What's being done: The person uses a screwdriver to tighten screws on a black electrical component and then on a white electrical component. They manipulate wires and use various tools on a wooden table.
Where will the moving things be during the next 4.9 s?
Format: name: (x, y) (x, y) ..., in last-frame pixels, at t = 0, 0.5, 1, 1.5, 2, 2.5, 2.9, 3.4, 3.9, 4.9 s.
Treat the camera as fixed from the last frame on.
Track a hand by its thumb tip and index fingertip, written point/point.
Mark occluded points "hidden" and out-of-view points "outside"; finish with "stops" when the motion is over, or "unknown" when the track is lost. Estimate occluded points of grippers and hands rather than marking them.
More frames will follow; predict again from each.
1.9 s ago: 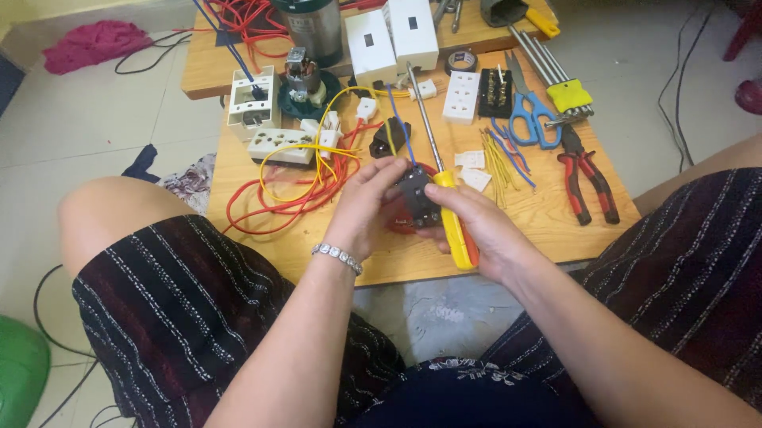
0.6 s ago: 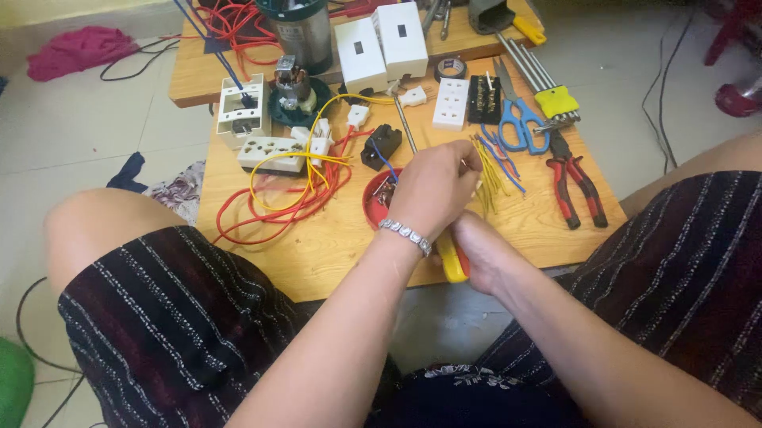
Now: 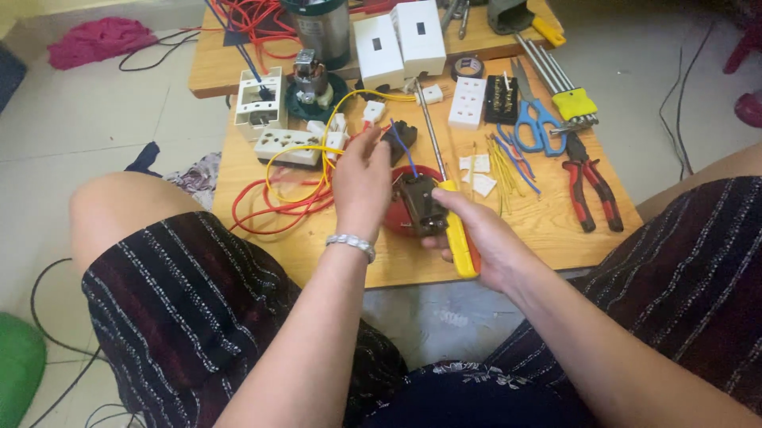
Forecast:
yellow and red screwdriver: (448, 185) (444, 180) (414, 215) (422, 217) (420, 218) (425, 226) (436, 214) (439, 221) (438, 231) (453, 234)
black electrical socket: (423, 204) (410, 191) (319, 157) (319, 153) (322, 148) (330, 147) (330, 151) (336, 156) (342, 159) (353, 164)
short blue wire: (404, 147) (407, 126) (298, 87) (321, 97) (334, 79) (351, 76) (353, 85) (368, 95) (375, 96) (388, 105)
left hand: (384, 148)/(378, 132) (419, 177)/(409, 175) (340, 154)/(314, 142) (341, 161)/(314, 140) (345, 163)/(324, 135) (350, 165)/(330, 130) (353, 169)/(331, 136) (358, 171)/(332, 141) (363, 176)/(340, 146) (369, 178)/(351, 150)
right hand: (434, 193)/(433, 203) (430, 191)/(429, 189) (417, 240)/(421, 210) (429, 233)/(433, 213) (442, 211)/(423, 226) (441, 216)/(429, 235) (433, 233)/(438, 203) (437, 256)/(433, 206) (426, 250)/(434, 228) (441, 259)/(438, 222)

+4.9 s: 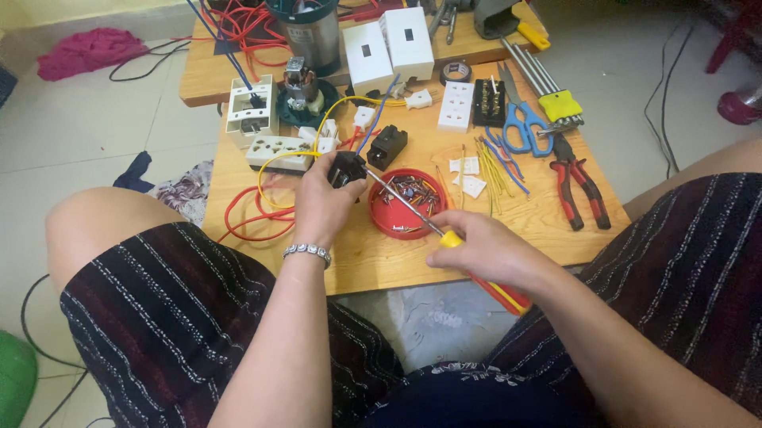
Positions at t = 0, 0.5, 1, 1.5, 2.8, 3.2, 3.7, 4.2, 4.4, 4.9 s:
yellow and red screwdriver: (446, 237) (477, 199) (480, 200) (508, 181) (431, 219) (433, 219) (434, 227) (442, 224) stops
black electrical socket: (346, 170) (375, 183) (378, 177) (351, 171) (334, 173) (337, 172) (340, 171) stops
short blue wire: (379, 112) (418, 175) (439, 198) (491, 149) (483, 171) stops
left hand: (363, 184)/(344, 156) (371, 200)/(385, 163) (365, 198)/(390, 164) (371, 180)/(349, 159) (353, 168)/(327, 157) (358, 175)/(334, 159) (360, 180)/(336, 154) (363, 182)/(343, 155) stops
right hand: (435, 262)/(431, 226) (449, 208)/(445, 183) (462, 211)/(465, 212) (494, 192)/(494, 187) (430, 239)/(424, 204) (437, 236)/(430, 214) (440, 238)/(434, 216) (441, 241)/(436, 219) (441, 238)/(435, 218) (428, 244)/(440, 221)

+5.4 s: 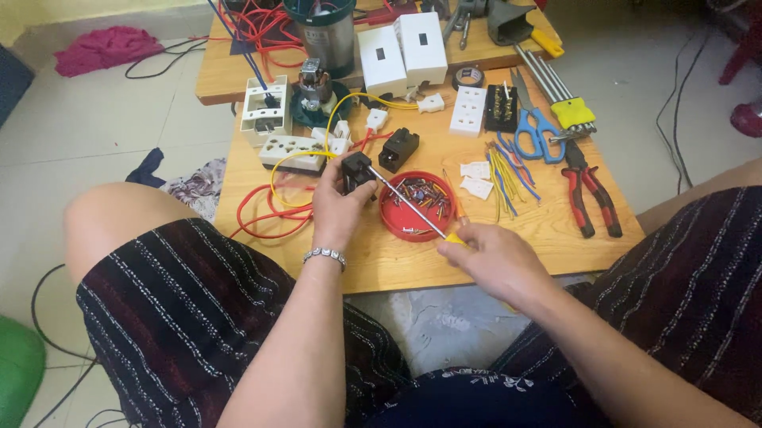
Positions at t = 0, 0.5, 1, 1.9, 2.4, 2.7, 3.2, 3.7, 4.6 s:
yellow and red screwdriver: (450, 239) (445, 240) (445, 242) (444, 242) (441, 246) (434, 254) (434, 252) (439, 242) (444, 231)
right hand: (445, 249)/(455, 252) (440, 260)/(458, 251) (437, 268)/(453, 239) (437, 259)/(446, 244) (441, 251)/(438, 256) (426, 249)/(418, 262) (433, 249)/(425, 266) (452, 233)/(434, 248) (455, 237)/(440, 223)

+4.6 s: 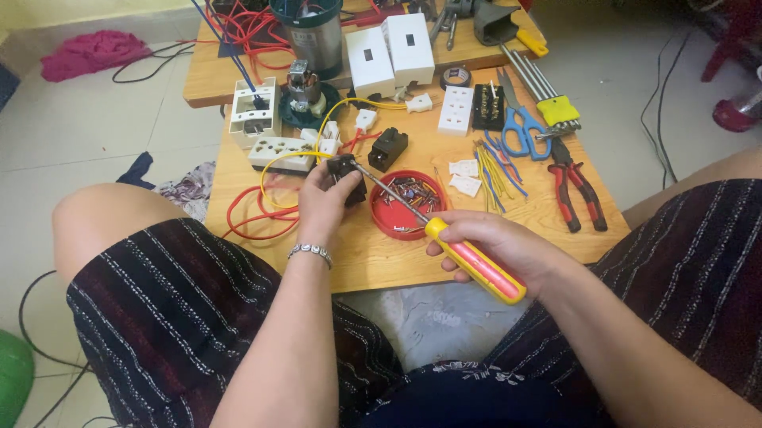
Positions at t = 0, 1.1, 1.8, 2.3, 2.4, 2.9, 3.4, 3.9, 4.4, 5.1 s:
yellow and red screwdriver: (432, 226) (437, 234) (435, 239) (425, 249) (429, 245) (433, 248) (433, 243) (432, 252) (431, 243) (431, 241)
left hand: (365, 175)/(340, 162) (366, 187)/(346, 160) (367, 188)/(349, 155) (366, 186)/(346, 151) (367, 190)/(345, 156) (371, 194)/(353, 160) (371, 193)/(356, 159) (366, 185)/(344, 168) (366, 184)/(349, 164) (367, 192)/(351, 163)
right hand: (443, 232)/(429, 219) (438, 259)/(450, 236) (440, 233)/(431, 250) (432, 237)/(425, 254) (434, 231)/(433, 250) (419, 248)/(429, 271) (430, 229)/(431, 261) (431, 279)/(431, 262) (431, 266)/(435, 248) (436, 257)/(443, 243)

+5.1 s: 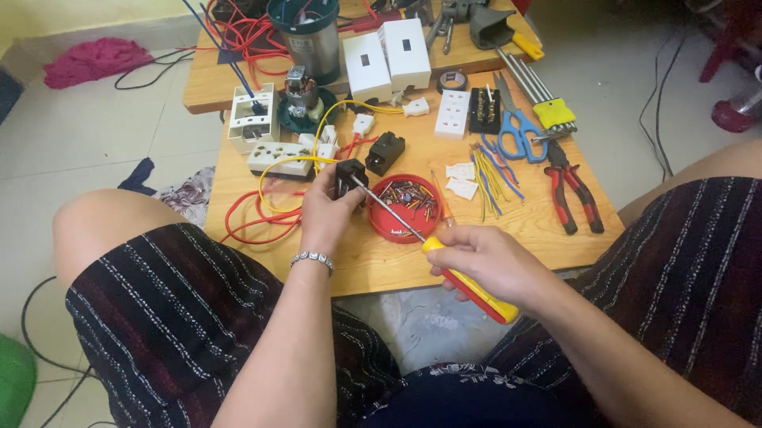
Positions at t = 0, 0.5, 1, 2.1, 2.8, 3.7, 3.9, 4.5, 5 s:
yellow and red screwdriver: (429, 244) (433, 247) (424, 251) stops
right hand: (433, 259)/(441, 245) (426, 269)/(442, 253) (422, 247)/(417, 270) (418, 261)/(423, 281) (421, 243)/(410, 278) (421, 243)/(410, 270) (412, 278)/(417, 267) (418, 254)/(414, 276) (418, 275)/(419, 272)

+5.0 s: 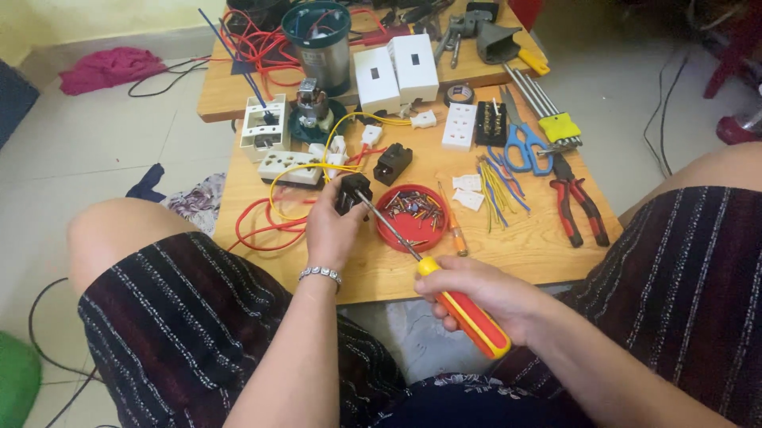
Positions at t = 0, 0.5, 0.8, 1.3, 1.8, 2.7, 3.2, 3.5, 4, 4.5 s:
left hand: (363, 209)/(349, 180) (362, 207)/(346, 178) (363, 205)/(348, 176) (369, 205)/(348, 177) (365, 203)/(346, 172) (365, 204)/(347, 168) (351, 187)/(332, 176) (353, 185)/(338, 173) (359, 197)/(341, 173) (363, 203)/(339, 175)
right hand: (420, 287)/(421, 283) (429, 262)/(412, 282) (430, 260)/(411, 275) (424, 265)/(427, 280) (433, 248)/(424, 275) (432, 252)/(423, 284) (428, 267)/(421, 264) (425, 263)/(420, 258) (431, 251)/(423, 256) (433, 254)/(433, 268)

